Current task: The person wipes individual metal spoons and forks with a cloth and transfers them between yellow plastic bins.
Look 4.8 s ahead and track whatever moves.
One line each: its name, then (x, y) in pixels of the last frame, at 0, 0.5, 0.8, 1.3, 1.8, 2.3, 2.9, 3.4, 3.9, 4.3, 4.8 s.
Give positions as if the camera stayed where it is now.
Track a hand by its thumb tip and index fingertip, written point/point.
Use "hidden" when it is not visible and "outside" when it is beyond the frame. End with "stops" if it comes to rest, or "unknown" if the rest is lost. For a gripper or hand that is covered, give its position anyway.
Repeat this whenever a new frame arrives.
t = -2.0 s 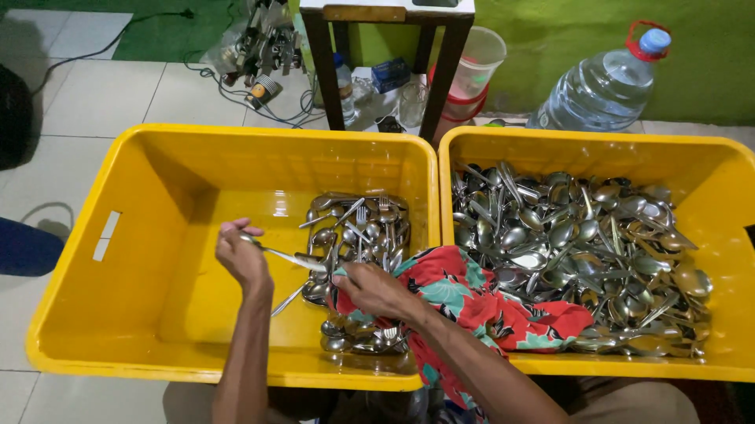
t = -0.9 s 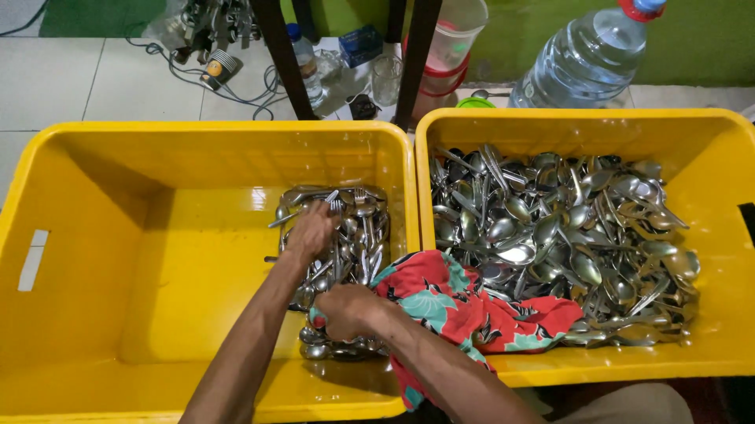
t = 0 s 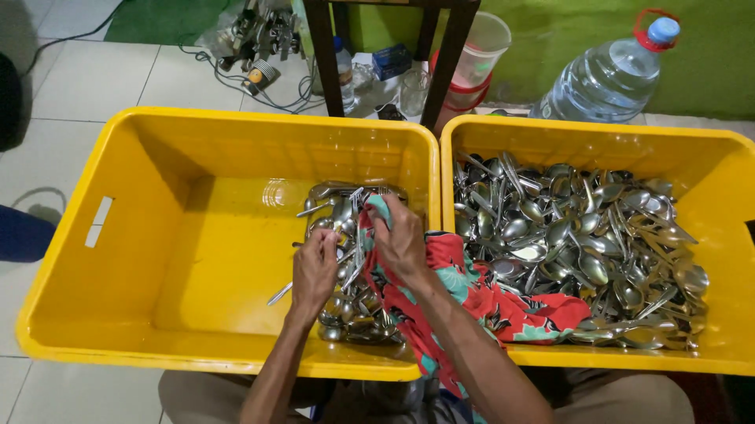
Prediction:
red and teal floral cloth: (454, 297) (469, 295) (452, 289) (445, 293) (452, 289) (445, 291) (456, 295) (456, 295) (453, 296) (457, 294) (457, 284)
metal spoon: (342, 228) (354, 223) (354, 238) (348, 222) (357, 244) (340, 231) (341, 231) (326, 230) (303, 224) (314, 212) (351, 236)
left hand: (332, 234)/(339, 241) (343, 235)/(353, 243) (337, 234)/(341, 242) (349, 236)/(358, 247) (358, 243)/(366, 254) (354, 240)/(338, 239) (337, 217)/(346, 211) (312, 212)/(322, 208) (289, 212)/(309, 212) (313, 223)/(326, 222) (342, 235)/(351, 247)
right hand: (378, 210)/(373, 206) (367, 231)/(364, 224) (359, 219)/(358, 209) (373, 203)/(358, 202) (371, 198)/(368, 213) (360, 216)/(356, 228) (359, 217)/(352, 212) (340, 246)/(341, 255) (338, 249)/(339, 258) (367, 215)/(366, 208) (350, 226)/(356, 221)

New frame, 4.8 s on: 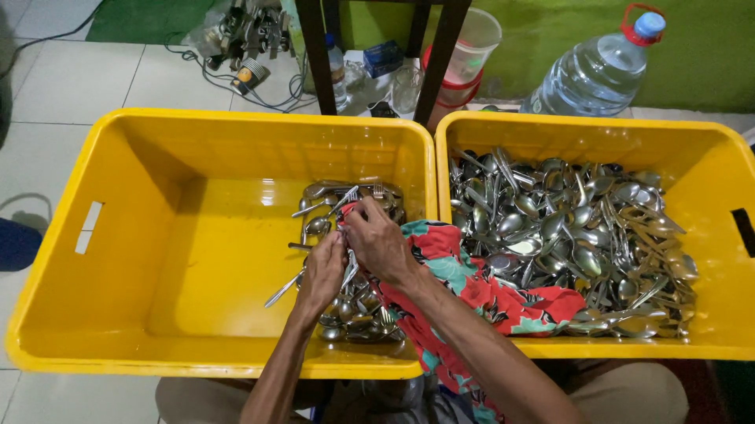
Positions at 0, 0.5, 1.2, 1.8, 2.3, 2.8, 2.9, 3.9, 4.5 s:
red and teal floral cloth: (454, 283) (456, 285) (464, 291) (468, 291) (461, 288) (463, 289) (463, 290) (454, 293) (453, 291)
metal spoon: (347, 238) (338, 237) (362, 248) (331, 235) (286, 241) (510, 253) stops
large metal spoon: hidden hidden hidden hidden hidden hidden (313, 206) (283, 189) (317, 212)
left hand: (338, 237)/(348, 249) (334, 239)/(343, 241) (347, 233)/(350, 231) (318, 220)/(340, 208) (253, 213)/(263, 210) (346, 200)/(338, 195) (325, 220)/(314, 217) (272, 216)/(265, 219) (309, 235)/(314, 244)
right hand: (347, 227)/(353, 222) (341, 230)/(335, 216) (365, 219)/(364, 216) (338, 248)/(332, 230) (334, 263)/(349, 278) (342, 275)/(354, 284) (340, 273)/(358, 286) (347, 252)/(348, 244) (364, 214)/(369, 207)

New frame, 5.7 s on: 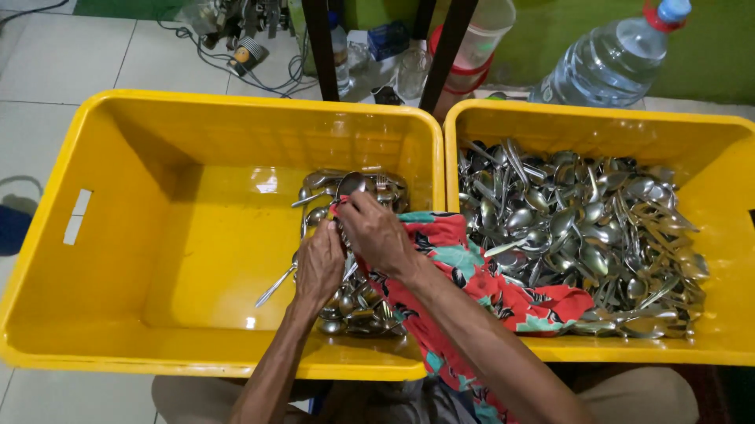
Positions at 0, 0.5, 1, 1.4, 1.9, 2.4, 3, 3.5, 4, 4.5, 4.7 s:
red and teal floral cloth: (466, 280) (463, 270) (467, 279) (470, 277) (465, 274) (458, 272) (432, 284) (424, 276) stops
right hand: (344, 217)/(346, 215) (358, 186)/(363, 186) (349, 214)/(353, 214) (361, 208)/(359, 211) (351, 201)/(354, 204) (385, 176)/(385, 174) (377, 201)/(364, 196) (383, 174)/(370, 172) (378, 183)/(363, 179) stops

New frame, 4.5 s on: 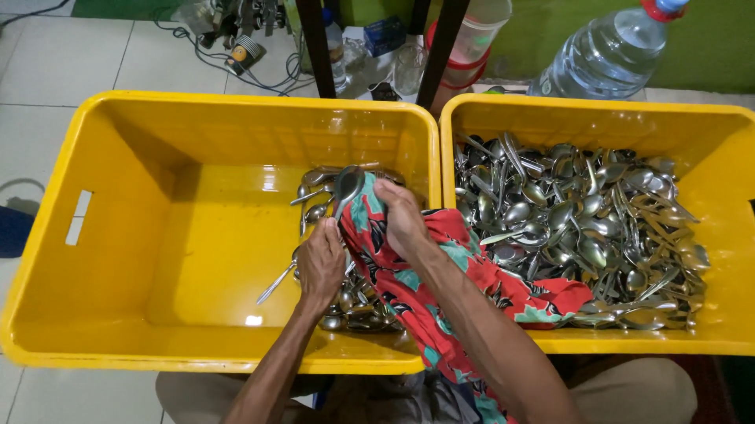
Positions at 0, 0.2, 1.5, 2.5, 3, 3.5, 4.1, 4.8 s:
red and teal floral cloth: (422, 277) (426, 278) (427, 277) (456, 276) (454, 274) (459, 268) (453, 270) (460, 272)
large metal spoon: (343, 196) (344, 198) (352, 204) (314, 198) (334, 204) (336, 207) (350, 217) (343, 221)
left hand: (332, 220)/(338, 236) (334, 221)/(338, 235) (332, 224)/(341, 244) (319, 206)/(332, 193) (325, 219)/(328, 206) (324, 220)/(331, 215) (349, 230)/(358, 235) (324, 217)/(343, 212)
right hand: (376, 184)/(361, 182) (376, 187)/(363, 181) (386, 175)/(364, 172) (338, 249)/(351, 246) (359, 192)/(359, 187) (334, 225)/(339, 221) (367, 188)/(362, 179) (364, 193)/(360, 180)

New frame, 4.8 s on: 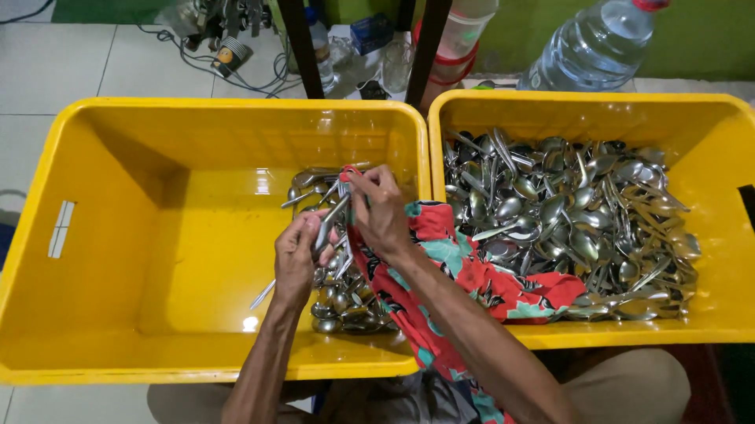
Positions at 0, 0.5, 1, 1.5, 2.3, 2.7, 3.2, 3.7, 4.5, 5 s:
red and teal floral cloth: (452, 265) (451, 265) (432, 269) (429, 274) (450, 268) (451, 267) (449, 267) (446, 265) (458, 265) (458, 261)
large metal spoon: (332, 218) (329, 216) (325, 221) (308, 211) (310, 214) (309, 213) (326, 218) (315, 221) (311, 233) (320, 235)
left hand: (313, 215)/(332, 209) (313, 217)/(331, 212) (308, 217)/(318, 209) (263, 210)/(290, 206) (300, 215)/(317, 218) (295, 209)/(302, 177) (321, 217)/(330, 201) (299, 209)/(314, 187) (291, 211)/(312, 190) (301, 210)/(323, 199)
right hand: (353, 189)/(347, 175) (350, 189)/(343, 175) (349, 196)/(346, 190) (344, 207)/(341, 204) (327, 215)/(318, 197) (324, 225)/(315, 204) (336, 210)/(331, 190) (324, 216)/(318, 200) (320, 241)/(310, 226) (323, 218)/(321, 205)

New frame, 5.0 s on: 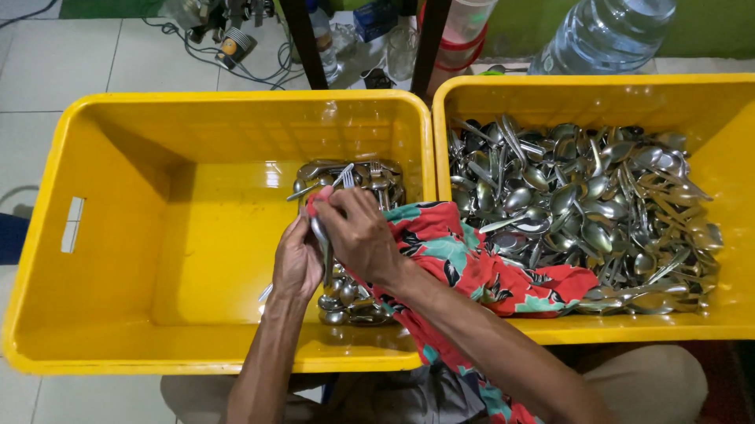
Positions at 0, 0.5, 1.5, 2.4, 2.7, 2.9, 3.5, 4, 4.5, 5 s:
red and teal floral cloth: (460, 261) (447, 271) (458, 268) (464, 262) (458, 261) (458, 262) (458, 259) (463, 259) (457, 263) (434, 271)
large metal spoon: (322, 236) (327, 244) (290, 250) (488, 251) (564, 252) (618, 252) stops
metal spoon: (265, 292) (265, 292) (265, 292) (265, 292) (265, 292) (265, 292) (275, 260) (283, 235) (271, 241) (261, 249)
left hand: (302, 211)/(324, 199) (306, 211)/(331, 206) (250, 214)/(268, 209) (452, 155)/(447, 124) (310, 204)/(313, 201) (295, 223)/(297, 221) (294, 230)/(297, 231) (272, 220)/(272, 208) (257, 226)/(244, 225) (277, 197)/(281, 200)
right hand: (323, 220)/(320, 206) (362, 180)/(355, 177) (338, 271)/(337, 274) (348, 255)/(346, 250) (354, 251)/(357, 252) (354, 250)/(357, 253) (356, 248)/(356, 254) (356, 249)/(357, 253) (345, 220)/(347, 224) (345, 205)/(346, 205)

